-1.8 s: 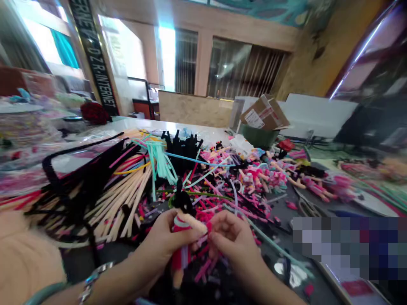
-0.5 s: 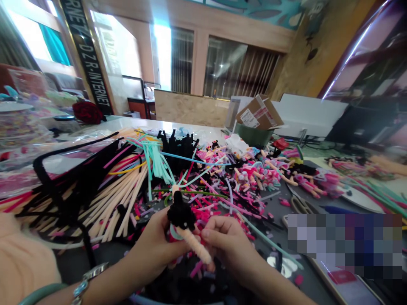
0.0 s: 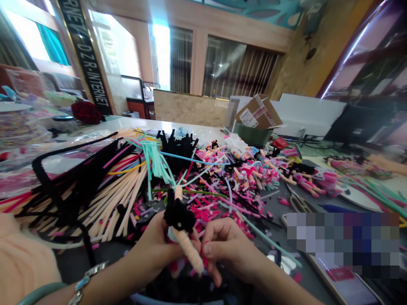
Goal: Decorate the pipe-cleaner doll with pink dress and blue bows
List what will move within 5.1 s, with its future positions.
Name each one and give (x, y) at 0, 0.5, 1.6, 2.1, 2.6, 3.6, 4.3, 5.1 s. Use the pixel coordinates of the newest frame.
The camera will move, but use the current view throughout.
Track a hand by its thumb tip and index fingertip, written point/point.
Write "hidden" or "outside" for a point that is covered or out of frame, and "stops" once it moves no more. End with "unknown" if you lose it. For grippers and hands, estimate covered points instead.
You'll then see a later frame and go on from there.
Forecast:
pipe-cleaner doll with black hair and pink dress: (178, 232) (179, 232) hidden hidden (175, 214) (208, 205) (202, 210) (202, 210)
left hand: (203, 246)/(192, 239) (201, 244)/(194, 230) unknown
right hand: (203, 251)/(207, 254) (204, 241)/(207, 245) (353, 264)/(340, 267) (380, 295)/(370, 302) (370, 235)/(341, 209) (223, 204)/(222, 204) (215, 214)/(213, 205) (212, 217)/(213, 211)

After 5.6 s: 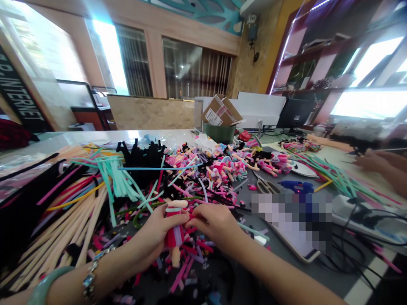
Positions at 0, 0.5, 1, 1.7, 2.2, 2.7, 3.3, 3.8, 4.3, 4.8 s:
pipe-cleaner doll with black hair and pink dress: (176, 223) (173, 218) (177, 217) (174, 216) (173, 212) (175, 212) (175, 215) (176, 216) (175, 220) (174, 225)
left hand: (193, 215)/(185, 212) (188, 209)/(181, 203) (192, 205)/(185, 201) (190, 208)/(181, 204) (186, 205)/(177, 200) (186, 207)/(178, 202) (189, 213)/(177, 209) (190, 213)/(178, 212) (188, 215)/(178, 212) (188, 218)/(180, 212)
right hand: (186, 223)/(192, 222) (189, 218)/(193, 217) (190, 220)/(189, 217) (190, 227)/(187, 229) (192, 218)/(190, 216) (190, 217)/(190, 224) (191, 207)/(195, 217) (191, 208)/(194, 216) (188, 212)/(191, 219) (188, 214)/(189, 219)

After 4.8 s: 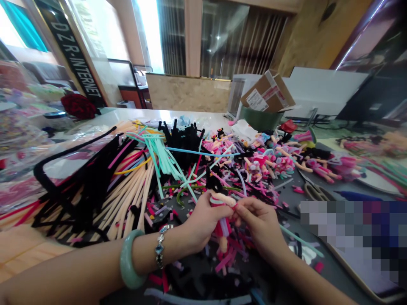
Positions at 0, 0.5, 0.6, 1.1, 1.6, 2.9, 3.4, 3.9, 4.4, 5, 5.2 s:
left hand: (233, 209)/(223, 200) (234, 208)/(227, 200) (234, 209)/(228, 202) (233, 208)/(229, 202) (232, 208)/(224, 199) (234, 203)/(220, 199) (234, 206)/(222, 202) (235, 206)/(223, 202) (231, 199)/(220, 196) stops
right hand: (235, 205)/(235, 211) (235, 206)/(234, 209) (235, 206)/(234, 209) (235, 206)/(234, 209) (238, 208)/(233, 209) (238, 205)/(234, 207) (240, 207)/(234, 208) (242, 209)/(235, 210) (239, 207)/(234, 206) (241, 203)/(239, 203) (241, 206)/(237, 205)

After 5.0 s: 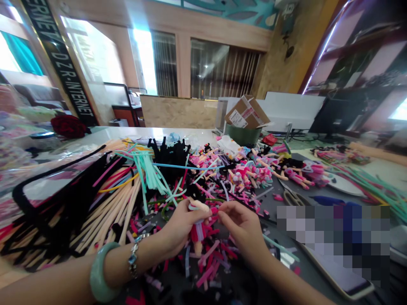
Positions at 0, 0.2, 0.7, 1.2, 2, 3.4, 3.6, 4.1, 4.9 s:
pipe-cleaner doll with black hair and pink dress: (197, 218) (196, 216) (200, 212) (198, 213) (198, 217) (198, 220) (198, 219) (197, 219) (198, 209)
left hand: (211, 210)/(204, 211) (210, 210)/(202, 207) (215, 221)/(205, 210) (216, 223)/(206, 212) (215, 219)/(205, 212) (214, 217)/(201, 209) (215, 215)/(204, 209) (213, 212)/(204, 208) (217, 214)/(210, 211)
right hand: (220, 213)/(218, 213) (219, 215)/(216, 215) (220, 218)/(216, 219) (218, 219)/(211, 218) (219, 218)/(217, 220) (219, 215)/(217, 216) stops

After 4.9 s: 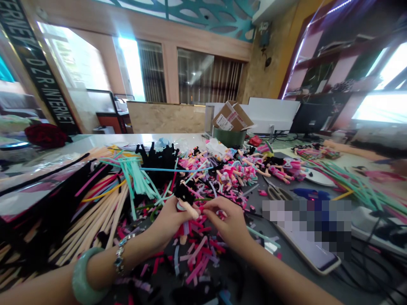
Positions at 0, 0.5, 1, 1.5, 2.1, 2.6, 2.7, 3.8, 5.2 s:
pipe-cleaner doll with black hair and pink dress: (185, 208) (182, 208) (184, 211) (187, 215) (188, 216) (189, 215) (186, 212) (188, 207) (190, 208)
right hand: (206, 211)/(203, 211) (204, 211)/(203, 205) (202, 215)/(199, 208) (277, 199)/(287, 213) (290, 203)/(296, 216) (224, 227)/(227, 224) (215, 220)/(216, 210) (211, 213)/(203, 214) (209, 211)/(204, 211)

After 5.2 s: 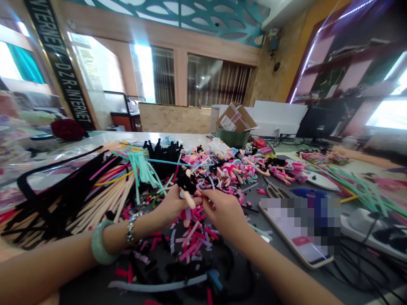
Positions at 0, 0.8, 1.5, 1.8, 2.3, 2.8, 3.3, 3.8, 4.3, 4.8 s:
pipe-cleaner doll with black hair and pink dress: (187, 194) (181, 197) (184, 196) (186, 195) (184, 200) (183, 200) (183, 200) (183, 200) (181, 200) (182, 197)
left hand: (203, 202)/(199, 195) (198, 193)/(190, 188) (199, 204)/(196, 191) (200, 202)/(193, 191) (198, 198)/(187, 192) (196, 195)/(188, 192) (197, 195)/(187, 192) (196, 194)/(189, 191) (197, 193)/(187, 191) (198, 196)/(191, 193)
right hand: (204, 198)/(200, 199) (197, 202)/(201, 185) (202, 201)/(199, 194) (204, 199)/(199, 191) (200, 203)/(195, 192) (196, 201)/(194, 192) (197, 204)/(196, 193) (198, 204)/(196, 194) (199, 202)/(197, 196) (200, 201)/(197, 195)

